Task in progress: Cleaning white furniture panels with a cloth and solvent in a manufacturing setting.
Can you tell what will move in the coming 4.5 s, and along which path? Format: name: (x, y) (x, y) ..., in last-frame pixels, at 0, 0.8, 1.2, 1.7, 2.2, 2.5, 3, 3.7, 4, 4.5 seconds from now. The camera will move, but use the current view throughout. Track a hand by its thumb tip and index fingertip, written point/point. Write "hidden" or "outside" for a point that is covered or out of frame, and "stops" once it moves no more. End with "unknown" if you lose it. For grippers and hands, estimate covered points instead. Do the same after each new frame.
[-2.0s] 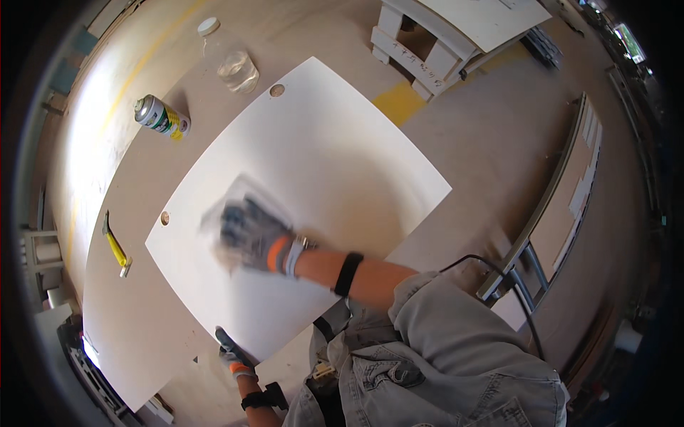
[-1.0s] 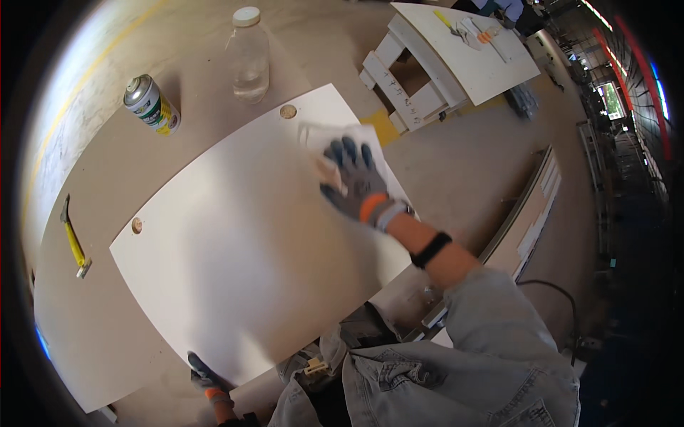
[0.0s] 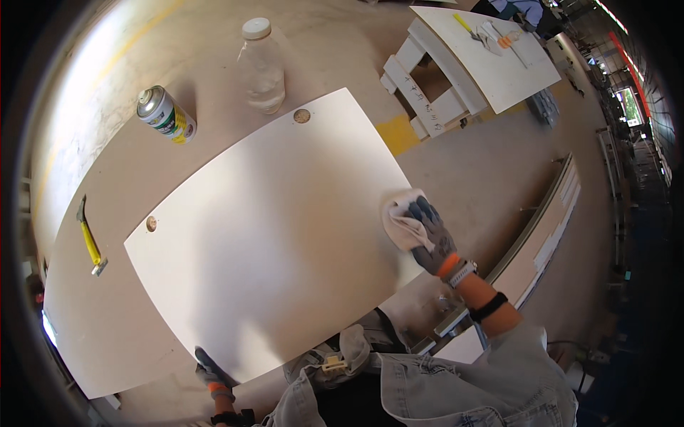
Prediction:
white panel with two round hinge holes: (280, 235) (285, 263) (296, 267) (293, 262) (299, 251) (292, 247) (287, 246) (284, 255) (282, 254) (290, 234)
white wiping cloth: (406, 219) (376, 176) (351, 118) (305, 135) (174, 217) (150, 233) (165, 285) (183, 316) (137, 236) (250, 363)
left hand: (194, 351)/(208, 351) (206, 361)/(217, 365) (206, 367)/(217, 368) (207, 359)/(217, 363) (219, 356)/(230, 372) (218, 353)/(233, 367) (230, 377)/(250, 364) (232, 378)/(247, 364) (242, 381)/(251, 367) (205, 359)/(237, 356)
right hand: (408, 241)/(399, 214) (376, 204)/(380, 169) (335, 136)/(335, 113) (292, 162)/(300, 132) (172, 243)/(167, 215) (155, 266)/(144, 241) (187, 315)/(167, 294) (198, 346)/(181, 324) (144, 257)/(140, 237) (258, 384)/(235, 372)

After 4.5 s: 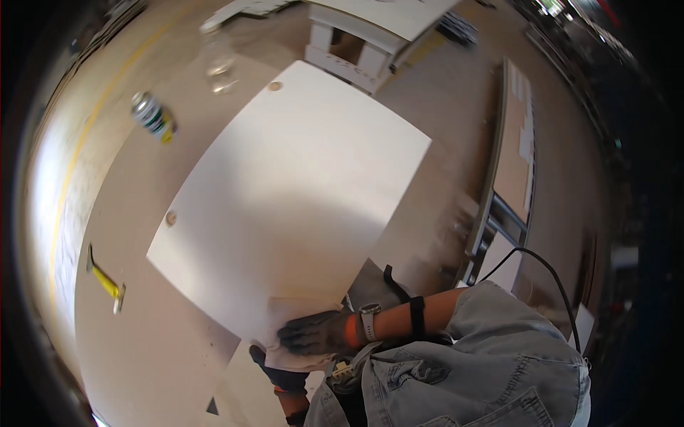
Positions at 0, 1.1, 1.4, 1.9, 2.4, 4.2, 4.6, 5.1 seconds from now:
white wiping cloth: (299, 329) (410, 152) (342, 103) (318, 92) (397, 43) (422, 144) (445, 156) (423, 130)
clear plastic solvent bottle: (219, 59) (219, 59) (219, 59) (219, 59) (219, 59) (219, 59) (230, 64) (299, 189)
left hand: (252, 345)/(283, 326) (330, 162)/(307, 131) (339, 159)/(312, 129) (345, 164)/(312, 134) (342, 159)/(308, 133) (244, 68)/(199, 74) (248, 76)/(213, 73) (294, 227)/(272, 194)
right hand: (317, 351)/(287, 345) (416, 171)/(408, 143) (349, 119)/(346, 98) (318, 100)/(316, 82) (403, 36)/(390, 37) (455, 126)/(427, 126) (474, 141)/(446, 137) (454, 114)/(422, 113)

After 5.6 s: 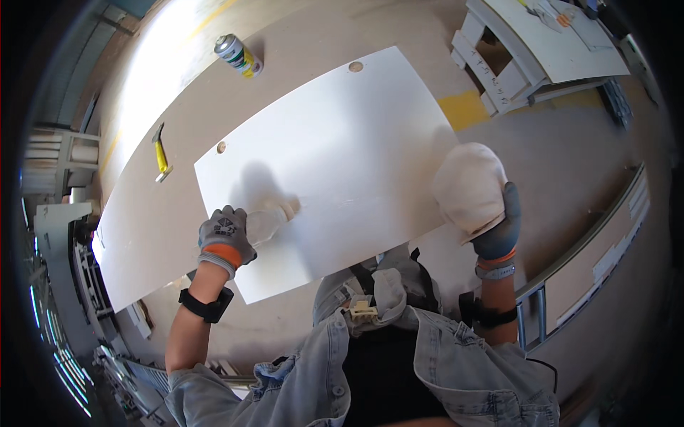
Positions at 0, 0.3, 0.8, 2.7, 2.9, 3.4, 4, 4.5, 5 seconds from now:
white panel with two round hinge holes: (326, 171) (326, 171) (326, 171) (326, 171) (326, 171) (326, 171) (326, 171) (326, 171) (348, 174)
white wiping cloth: (470, 189) (484, 188) (431, 203) (454, 160) (473, 183) (380, 172) (336, 135) (462, 150) (447, 112)
clear plastic solvent bottle: (260, 223) (244, 252) (262, 236) (206, 99) stops
left hand: (250, 253)/(238, 224) (234, 274)/(224, 250) (255, 266)/(243, 226) (228, 173)/(206, 166) (229, 173)/(206, 165) (233, 172)/(211, 162) (238, 173)/(218, 162) (244, 273)/(254, 282) (238, 261)/(249, 271)
right hand: (511, 186)/(481, 166) (524, 189)/(497, 167) (447, 207)/(434, 184) (443, 163)/(469, 145) (459, 190)/(487, 174) (343, 195)/(355, 166) (313, 167)/(310, 143) (442, 147)/(469, 132) (422, 118)/(444, 95)

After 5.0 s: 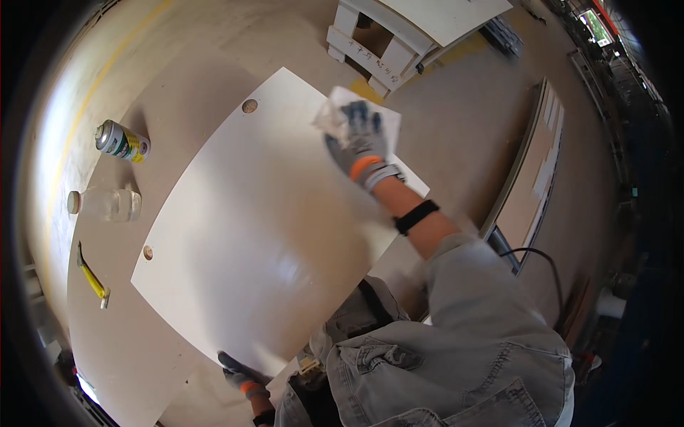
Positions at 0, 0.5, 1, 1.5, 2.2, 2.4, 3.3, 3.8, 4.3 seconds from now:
white panel with two round hinge holes: (273, 219) (269, 215) (257, 229) (255, 218) (272, 210) (273, 219) (271, 223) (267, 217) (261, 212)
white wiping cloth: (351, 121) (295, 298) (335, 177) (274, 354) (148, 261) (149, 240) (298, 93) (316, 287) (391, 179)
left hand: (216, 352)/(229, 353) (210, 345)/(220, 342) (219, 358)/(244, 339) (217, 364)/(239, 339) (252, 346)/(258, 340) (250, 345)/(255, 344) (225, 368)/(237, 359) (221, 362)/(229, 348) (214, 358)/(222, 341)
right hand: (327, 136)/(342, 103) (292, 345)/(273, 317) (336, 198)/(341, 168) (294, 376)/(266, 364) (159, 276)/(142, 255) (157, 261)/(144, 234) (297, 106)/(294, 83) (313, 311)/(300, 284) (381, 204)/(380, 181)

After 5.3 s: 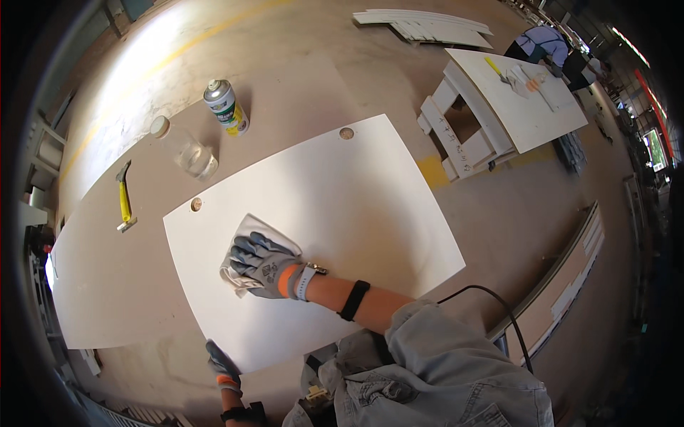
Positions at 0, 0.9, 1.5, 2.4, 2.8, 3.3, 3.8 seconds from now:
white panel with two round hinge holes: (315, 237) (309, 242) (313, 256) (433, 212) (481, 190) (449, 99) (405, 23)
white wiping cloth: (254, 251) (475, 250) (466, 279) (500, 302) hidden hidden hidden
left hand: (207, 341)/(221, 339) (209, 324)/(221, 333) (195, 297)/(208, 294) (265, 240)/(270, 266) (386, 161)/(380, 186) (346, 57)/(349, 74) (306, 14)/(290, 14)
right hand: (247, 288)/(233, 263) (469, 242)/(452, 244) (464, 273)/(461, 272) (501, 289)/(493, 278) (535, 283)/(525, 269) (549, 197)/(536, 183) (482, 62)/(479, 65)

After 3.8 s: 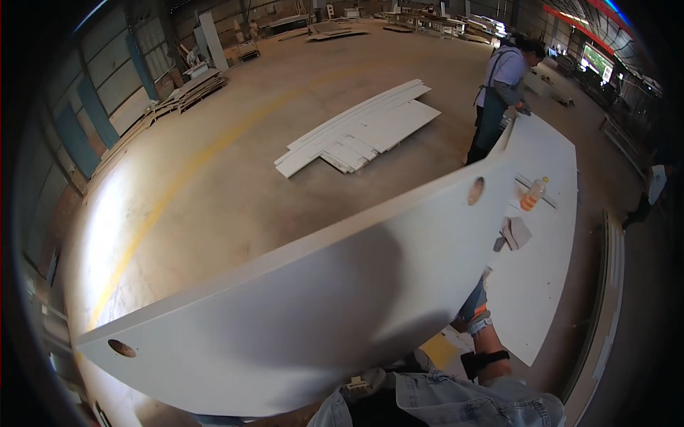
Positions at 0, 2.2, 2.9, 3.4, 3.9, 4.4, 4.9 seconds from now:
white panel with two round hinge holes: (331, 315) (302, 156) (337, 164) (339, 161) (340, 164) (342, 164) (345, 169)
white wiping cloth: hidden (334, 168) (363, 175) (374, 161) (370, 165) (369, 176) (345, 184)
left hand: (206, 396)/(190, 387) (269, 114)/(264, 120) (306, 134)/(304, 135) (312, 125)/(308, 128) (310, 129)/(306, 133) (300, 140)/(295, 139) (295, 148)/(292, 152)
right hand: (468, 273)/(463, 265) (330, 159)/(327, 176) (361, 169)/(363, 182) (369, 156)/(375, 167) (365, 160)/(371, 171) (366, 174)/(373, 179) (345, 178)/(345, 187)

